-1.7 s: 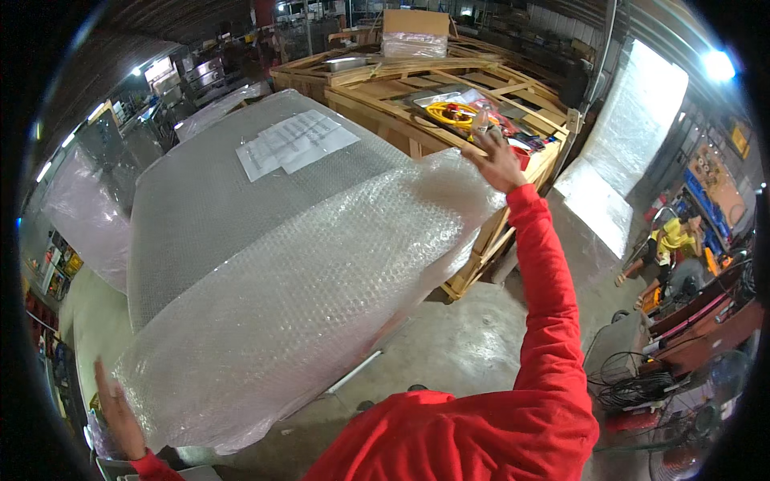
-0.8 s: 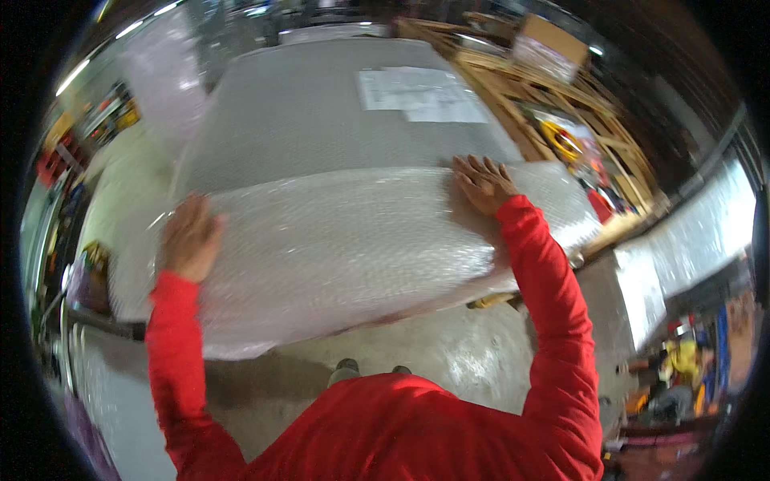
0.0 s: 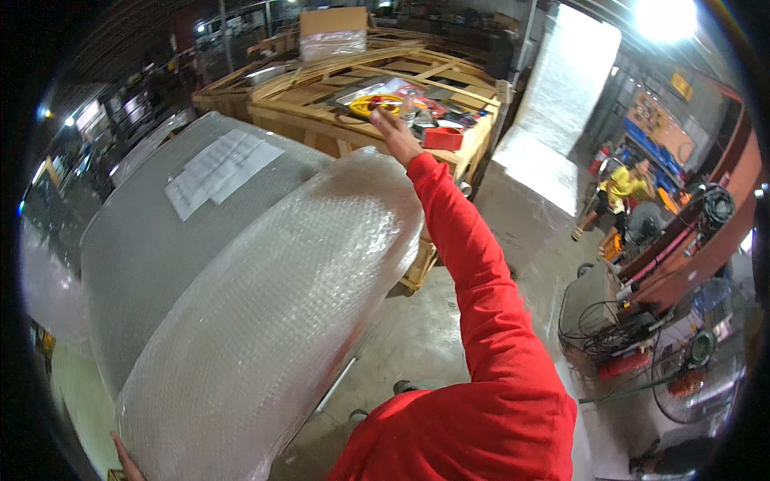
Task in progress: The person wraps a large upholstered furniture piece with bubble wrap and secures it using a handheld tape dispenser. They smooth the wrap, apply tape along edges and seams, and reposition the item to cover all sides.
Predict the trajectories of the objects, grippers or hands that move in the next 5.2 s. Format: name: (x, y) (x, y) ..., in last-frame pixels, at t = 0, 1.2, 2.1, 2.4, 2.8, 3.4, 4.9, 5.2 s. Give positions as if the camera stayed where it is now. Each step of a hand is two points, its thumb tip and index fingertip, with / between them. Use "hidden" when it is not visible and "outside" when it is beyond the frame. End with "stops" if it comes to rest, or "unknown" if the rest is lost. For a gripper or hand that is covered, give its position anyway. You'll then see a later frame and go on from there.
clear bubble wrap sheet: (247, 295) (353, 186) (353, 186) (353, 186) (353, 186) (353, 186) (330, 223) (332, 228)
red handheld tape dispenser: (442, 138) (478, 179) (502, 193) (487, 222) (465, 131) (451, 134) stops
strip of clear tape: hidden hidden (477, 194) (488, 194) (520, 133) (518, 157) (491, 174) (500, 177)
left hand: (122, 426)/(100, 416) (459, 178)/(442, 173) (469, 182)/(470, 191) (504, 158)/(502, 157) (513, 126)/(512, 125) (514, 157)/(511, 151) (395, 238)/(355, 224) (415, 244)/(390, 239)
right hand: (375, 115)/(373, 111) (491, 181)/(478, 162) (519, 196)/(498, 186) (494, 229)/(490, 230) (471, 140)/(465, 128) (502, 170)/(481, 157) (487, 176)/(479, 172) (505, 177)/(494, 174)

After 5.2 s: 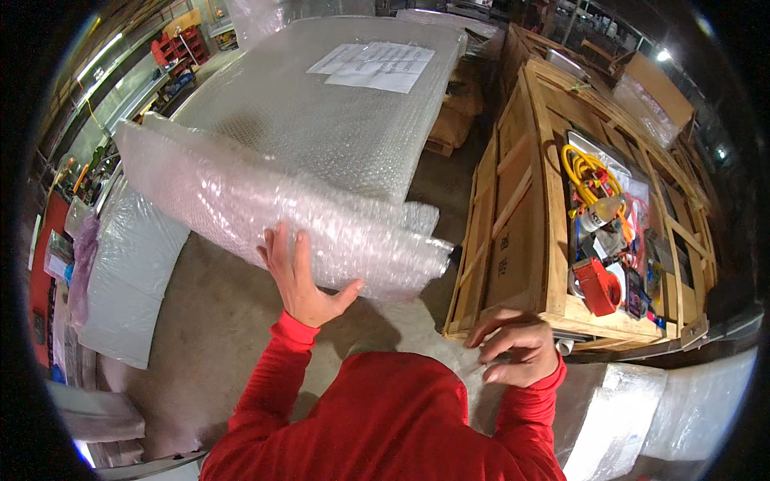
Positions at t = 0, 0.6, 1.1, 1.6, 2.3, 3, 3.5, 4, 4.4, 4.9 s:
clear bubble wrap sheet: (301, 168) (291, 182) (297, 172) (324, 187) (315, 164) (357, 152) (375, 166) (389, 160) (402, 159) (395, 152)
strip of clear tape: (479, 375) (337, 361) (358, 336) (349, 369) (335, 333) (345, 325) (362, 316) (390, 371) (399, 279) (379, 273)
left hand: (359, 276)/(304, 228) (333, 290)/(279, 256) (277, 268)/(249, 242) (271, 266)/(255, 216) (259, 263)/(262, 223) (352, 293)/(423, 257) (393, 267)/(453, 257) (374, 256)/(385, 259) (377, 261)/(386, 253) (375, 261)/(386, 251)
right hand: (483, 384)/(483, 363) (349, 367)/(342, 349) (376, 336)/(370, 320) (365, 376)/(366, 363) (344, 331)/(339, 316) (349, 329)/(348, 313) (371, 329)/(372, 314) (404, 370)/(405, 366) (403, 303)/(405, 298) (386, 295)/(384, 295)

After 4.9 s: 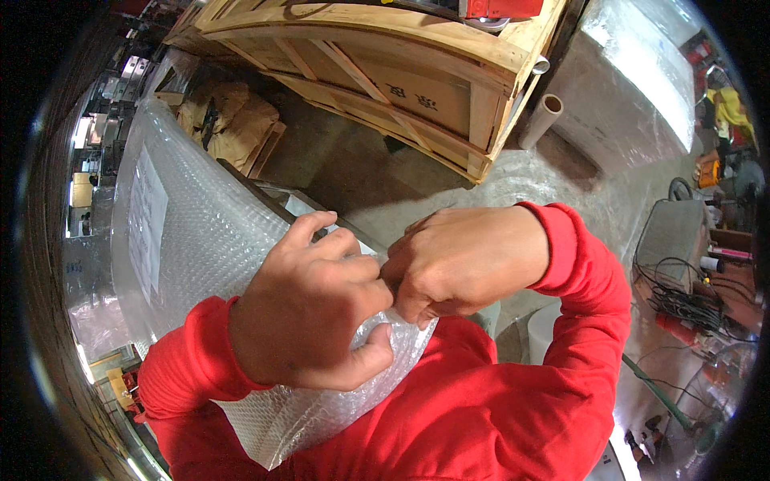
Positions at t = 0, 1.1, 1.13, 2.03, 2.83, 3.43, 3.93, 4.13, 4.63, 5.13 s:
clear bubble wrap sheet: (223, 259) (237, 265) (241, 263) (213, 265) (200, 259) (206, 275) (234, 291) (221, 292) (217, 363) (248, 402)
red handheld tape dispenser: (499, 10) (499, 10) (499, 10) (499, 10) (499, 10) (499, 10) (499, 10) (499, 10) outside (421, 116)
strip of clear tape: (395, 307) (374, 290) (374, 290) hidden hidden hidden hidden hidden hidden hidden
left hand: (376, 334)/(364, 311) (386, 391)/(394, 351) (386, 391)/(393, 352) (418, 394)/(404, 361) (413, 395)/(401, 362) (411, 395)/(400, 360) (383, 388)/(395, 343) (384, 387)/(397, 344) (329, 447)/(284, 420) (300, 440)/(273, 455)
right hand: (430, 317)/(428, 314) (529, 198)/(464, 145) (528, 210)/(466, 156) (320, 232)/(328, 238) (345, 244)/(283, 241) (357, 246)/(294, 264) (451, 268)/(402, 219) (399, 275)/(344, 261) outside outside

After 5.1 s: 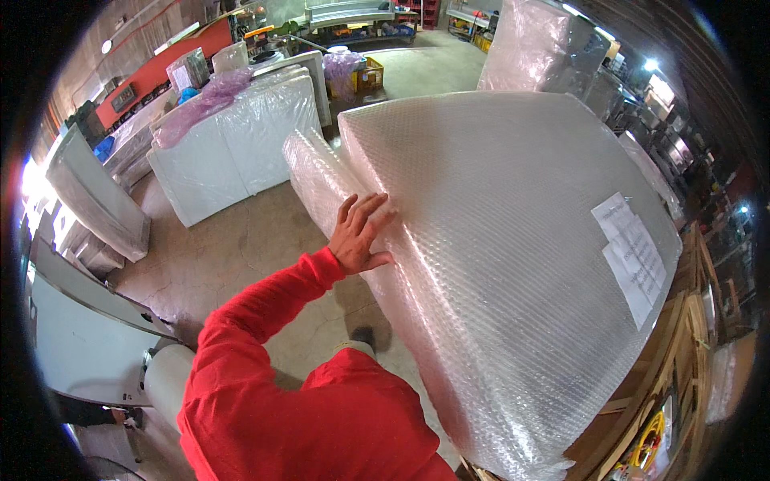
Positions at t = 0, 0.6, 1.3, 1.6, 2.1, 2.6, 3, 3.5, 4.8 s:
clear bubble wrap sheet: (481, 259) (426, 187) (413, 153) (419, 148) (414, 133) (452, 143) (410, 146) (425, 142) (454, 150)
red handheld tape dispenser: (568, 479) (511, 359) (506, 415) (494, 433) (426, 114) (418, 111) stops
left hand: (397, 262)/(398, 216) (405, 288)/(425, 241) (300, 147)/(314, 141) (322, 138)/(338, 143) (331, 143)/(361, 129) (334, 137)/(348, 134) (330, 115)/(328, 124) (313, 138)/(295, 120) (356, 141)/(347, 141)
right hand: (641, 459)/(652, 466) (490, 376)/(527, 387) (495, 399)/(511, 428) (499, 411)/(504, 451) (407, 136)/(434, 114) (317, 108)/(301, 104) (326, 170)/(322, 178) (308, 169)/(311, 176) (357, 176)/(343, 178)

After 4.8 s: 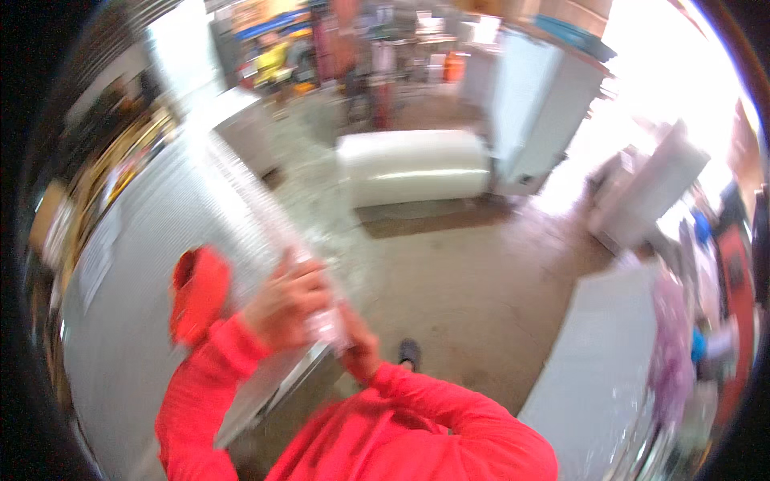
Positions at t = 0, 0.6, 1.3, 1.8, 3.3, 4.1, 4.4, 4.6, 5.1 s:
clear bubble wrap sheet: (180, 277) (205, 313) (188, 281) (177, 294) (172, 321) (191, 287) (185, 321) (185, 321) (180, 314)
red handheld tape dispenser: (199, 292) (199, 292) (199, 292) (201, 268) (286, 394) (304, 431) (357, 392) (350, 341) (279, 396)
left hand: (318, 328)/(321, 311) (396, 402)/(391, 359) (323, 334)/(319, 298) (333, 315)/(342, 303) (349, 360)/(346, 342) (268, 368)/(278, 349) (280, 407)/(284, 395) (329, 330)/(327, 312) (328, 310)/(315, 302)
right hand: (338, 340)/(338, 310) (290, 357)/(316, 322) (232, 294)/(200, 271) (243, 304)/(226, 249) (291, 395)/(296, 358) (293, 433)/(288, 409) (360, 401)/(380, 372) (357, 350)/(374, 317) (285, 404)/(297, 365)

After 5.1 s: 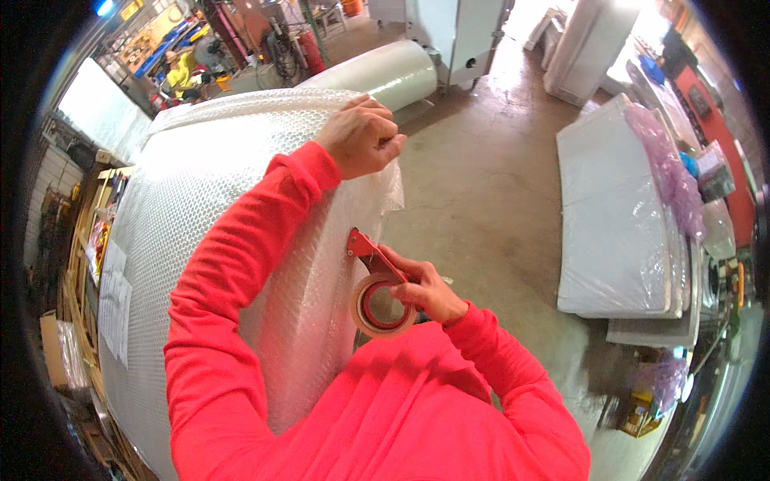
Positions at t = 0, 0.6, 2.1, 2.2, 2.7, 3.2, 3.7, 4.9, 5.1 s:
clear bubble wrap sheet: (247, 228) (254, 227) (254, 223) (252, 228) (250, 209) (226, 259) stops
red handheld tape dispenser: (379, 289) (417, 299) (415, 305) (415, 293) (412, 313) (516, 342) (538, 298) (408, 103) (369, 80)
left hand: (398, 150)/(381, 151) (359, 261)/(351, 241) (365, 238)/(366, 218) (361, 249)/(362, 226) (341, 286)/(337, 264) (384, 312)/(384, 294) (442, 286)/(431, 284) (330, 152)/(320, 168) (342, 104)/(342, 117)
right hand: (393, 285)/(380, 246) (406, 314)/(397, 301) (411, 298)/(392, 289) (401, 293)/(394, 285) (397, 328)/(392, 314) (511, 335)/(510, 329) (537, 301)/(542, 290) (417, 110)/(401, 96) (385, 87)/(363, 75)

